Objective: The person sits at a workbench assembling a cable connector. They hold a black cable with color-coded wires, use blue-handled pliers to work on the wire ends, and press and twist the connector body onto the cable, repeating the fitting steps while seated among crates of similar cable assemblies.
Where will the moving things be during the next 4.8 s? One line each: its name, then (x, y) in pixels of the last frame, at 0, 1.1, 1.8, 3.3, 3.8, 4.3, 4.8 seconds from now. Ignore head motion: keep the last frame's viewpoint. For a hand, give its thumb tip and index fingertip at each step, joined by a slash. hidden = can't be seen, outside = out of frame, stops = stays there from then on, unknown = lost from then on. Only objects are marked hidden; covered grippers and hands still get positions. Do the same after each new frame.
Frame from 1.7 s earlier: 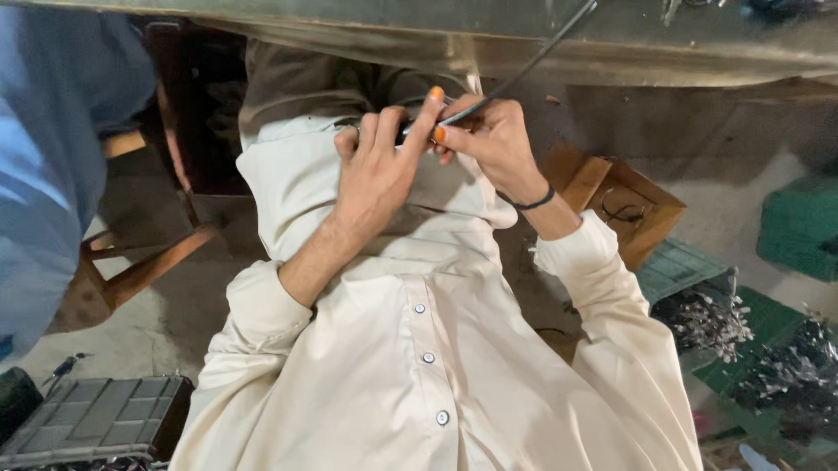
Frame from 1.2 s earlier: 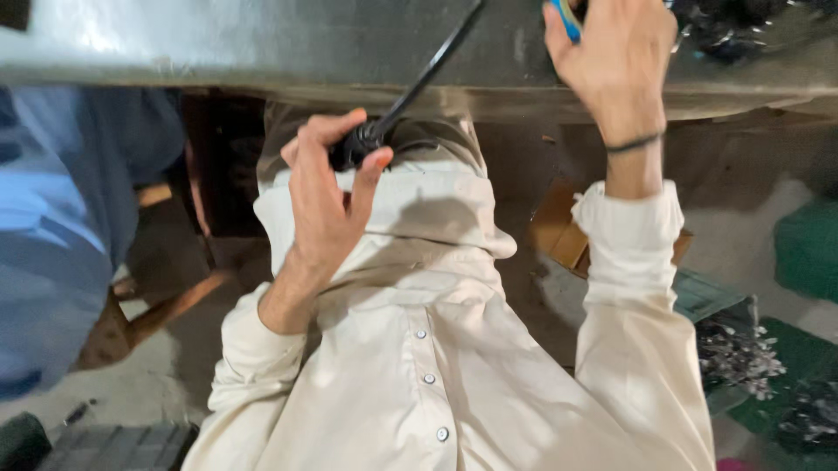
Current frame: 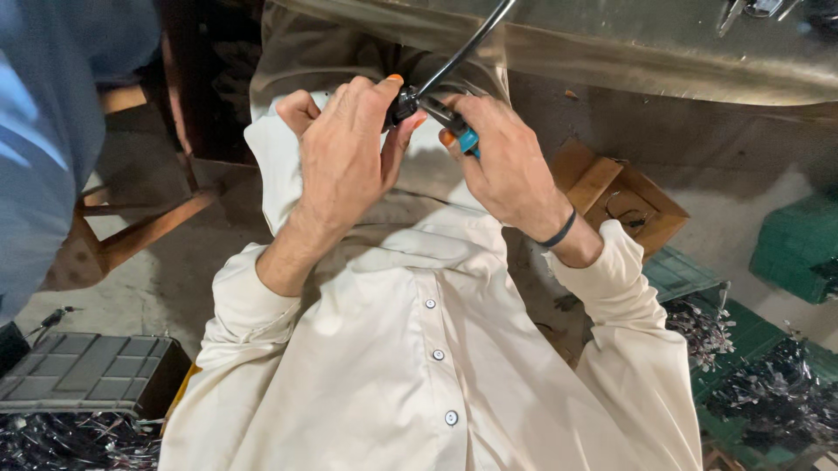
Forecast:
blue-handled pliers: (454, 127) (452, 141) (475, 148) hidden outside stops
black cable with connector: (465, 52) (475, 51) (549, 117) hidden hidden hidden hidden
black cable with connector: hidden hidden hidden hidden outside (404, 19) (357, 40)
left hand: (420, 115)/(396, 81) (421, 120)/(408, 86) (445, 183)/(428, 141) unknown
right hand: (453, 143)/(450, 108) (456, 147)/(463, 114) (464, 134)/(473, 115) unknown

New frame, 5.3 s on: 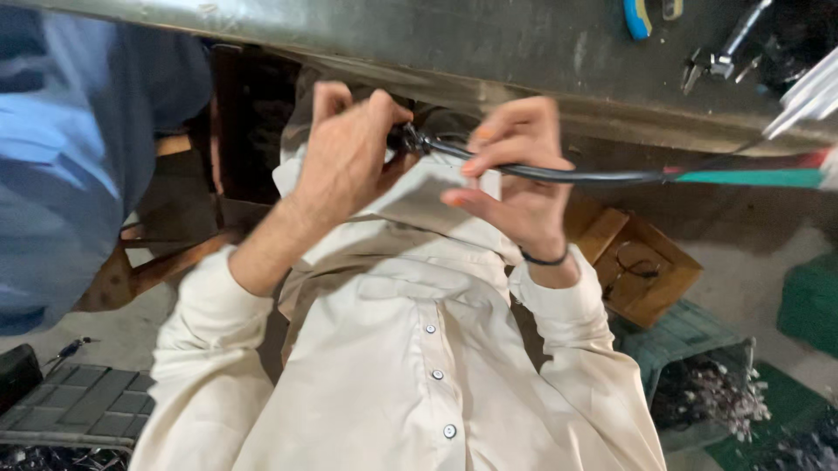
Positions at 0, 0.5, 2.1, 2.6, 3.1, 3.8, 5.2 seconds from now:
blue-handled pliers: (642, 13) (642, 13) (642, 13) hidden hidden (628, 57) (453, 173)
black cable with connector: (537, 173) (563, 157) (525, 126) (502, 128) (487, 178) (429, 63) (458, 106)
left hand: (422, 147)/(406, 107) (422, 205)/(441, 202) (443, 171)/(447, 117) (441, 186)/(436, 141) (446, 203)/(443, 166) (410, 125)/(380, 84) (420, 157)/(402, 129)
right hand: (467, 193)/(498, 160) (453, 190)/(462, 174) (510, 154)/(521, 133) (495, 149)/(503, 150) (500, 190)/(479, 178) (619, 78)/(636, 67) (449, 182)/(456, 154)

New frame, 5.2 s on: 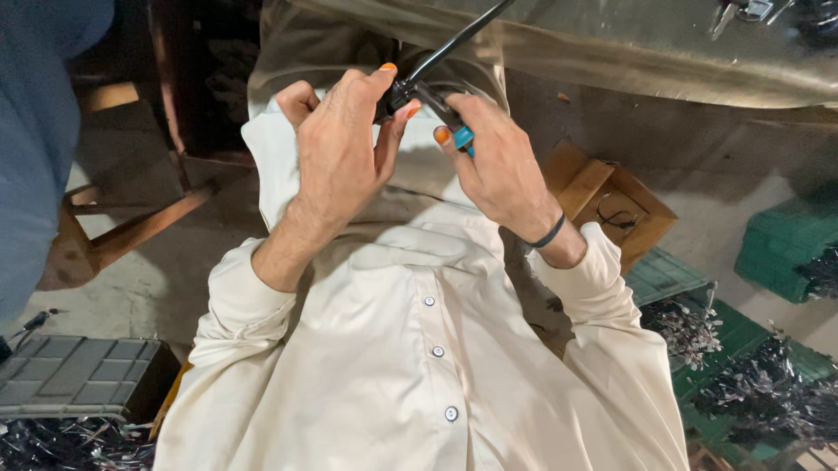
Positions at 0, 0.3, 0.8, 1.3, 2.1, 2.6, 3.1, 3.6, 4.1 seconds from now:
blue-handled pliers: (456, 128) (449, 132) (464, 149) (464, 139) (593, 37) outside stops
black cable with connector: (456, 42) (457, 45) (494, 84) (494, 83) hidden hidden hidden hidden hidden
black cable with connector: hidden hidden hidden hidden hidden hidden (345, 52) (409, 65) (595, 132)
left hand: (410, 106)/(388, 71) (408, 109)/(394, 71) (429, 144)/(414, 108) (426, 147)/(411, 111) outside outside (323, 14)/(357, 35) (430, 88)/(454, 88) (473, 94)/(459, 44)
right hand: (442, 135)/(450, 102) (438, 140)/(449, 117) (445, 139)/(450, 110) (457, 147)/(462, 130) outside outside (381, 190)/(395, 197) (474, 189)/(483, 196) (724, 167)/(725, 122)

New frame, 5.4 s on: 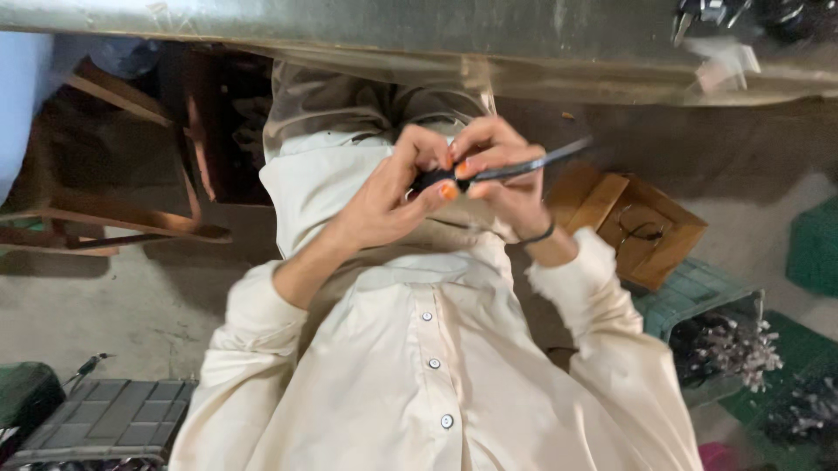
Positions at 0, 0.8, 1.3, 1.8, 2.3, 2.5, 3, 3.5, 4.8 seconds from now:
blue-handled pliers: hidden hidden hidden (436, 147) (439, 153) (438, 158) (439, 163) (462, 167) hidden
black cable with connector: (521, 167) (520, 129) (430, 34) (466, 78) (446, 77) (442, 74) (455, 76) (520, 113) hidden
left hand: (450, 182)/(442, 151) (415, 168)/(439, 120) (388, 121)/(364, 83) (401, 139)/(389, 113) (402, 148)/(385, 119) (399, 137)/(378, 112) (407, 146)/(388, 116) (422, 204)/(410, 171) outside
right hand: (455, 191)/(451, 160) (442, 149)/(440, 141) unknown

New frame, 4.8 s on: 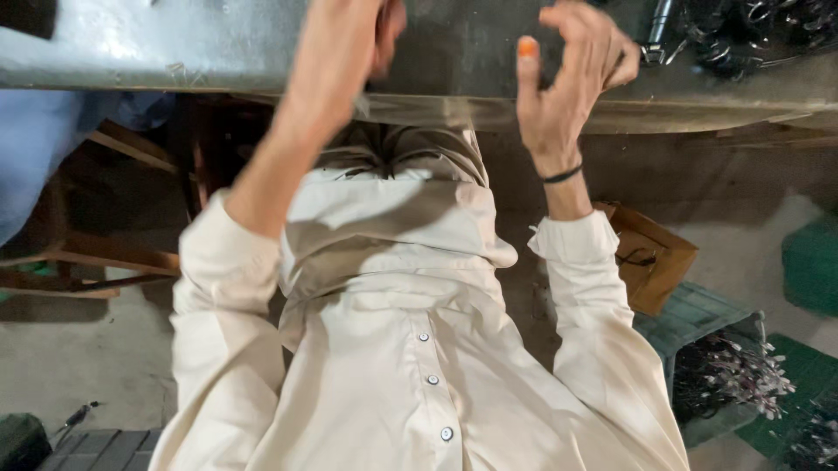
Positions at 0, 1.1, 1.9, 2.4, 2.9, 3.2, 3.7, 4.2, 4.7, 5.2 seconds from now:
black cable with connector: (381, 39) (431, 149) (553, 161) (542, 255) (520, 159) (517, 119) (496, 153) (362, 48) (419, 78) (463, 105)
left hand: outside (359, 91)/(396, 67) (415, 211)/(429, 207) (417, 231)/(401, 191) (435, 190)/(413, 149) (429, 158)/(426, 118) (431, 176)/(435, 122) (364, 105)/(330, 81) (371, 136)/(354, 117) (391, 162)/(374, 143)
right hand: (524, 56)/(536, 32) (521, 215)/(544, 231) (449, 183)/(454, 178) (443, 232)/(440, 209) (469, 203)/(446, 169) (456, 171)/(447, 160) (461, 168)/(459, 161) unknown

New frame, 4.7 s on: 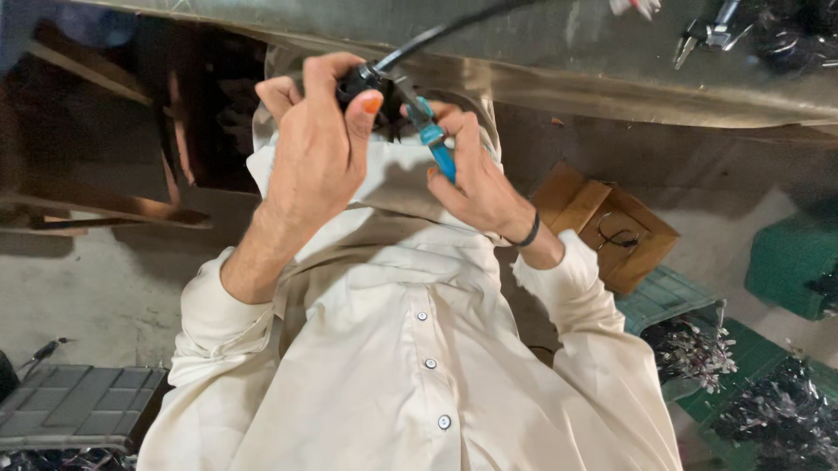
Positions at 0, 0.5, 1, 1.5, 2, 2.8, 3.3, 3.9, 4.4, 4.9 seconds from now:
blue-handled pliers: (428, 130) (447, 132) (440, 136) (467, 151) (472, 153) outside stops
black cable with connector: (439, 31) (486, 71) (438, 45) (520, 106) (526, 105) hidden hidden hidden hidden hidden
black cable with connector: hidden hidden hidden hidden hidden hidden hidden outside (351, 13) (406, 48)
left hand: (374, 98)/(356, 71) (395, 131)/(377, 105) (388, 112)/(372, 79) (419, 162)/(403, 127) (426, 173)/(408, 140) unknown
right hand: (444, 170)/(439, 128) (430, 136)/(439, 99) (425, 144)/(438, 114) (446, 136)/(447, 105) (447, 143)/(457, 139) outside outside (577, 16)/outside (401, 192)/(409, 198) (485, 181)/(499, 197)

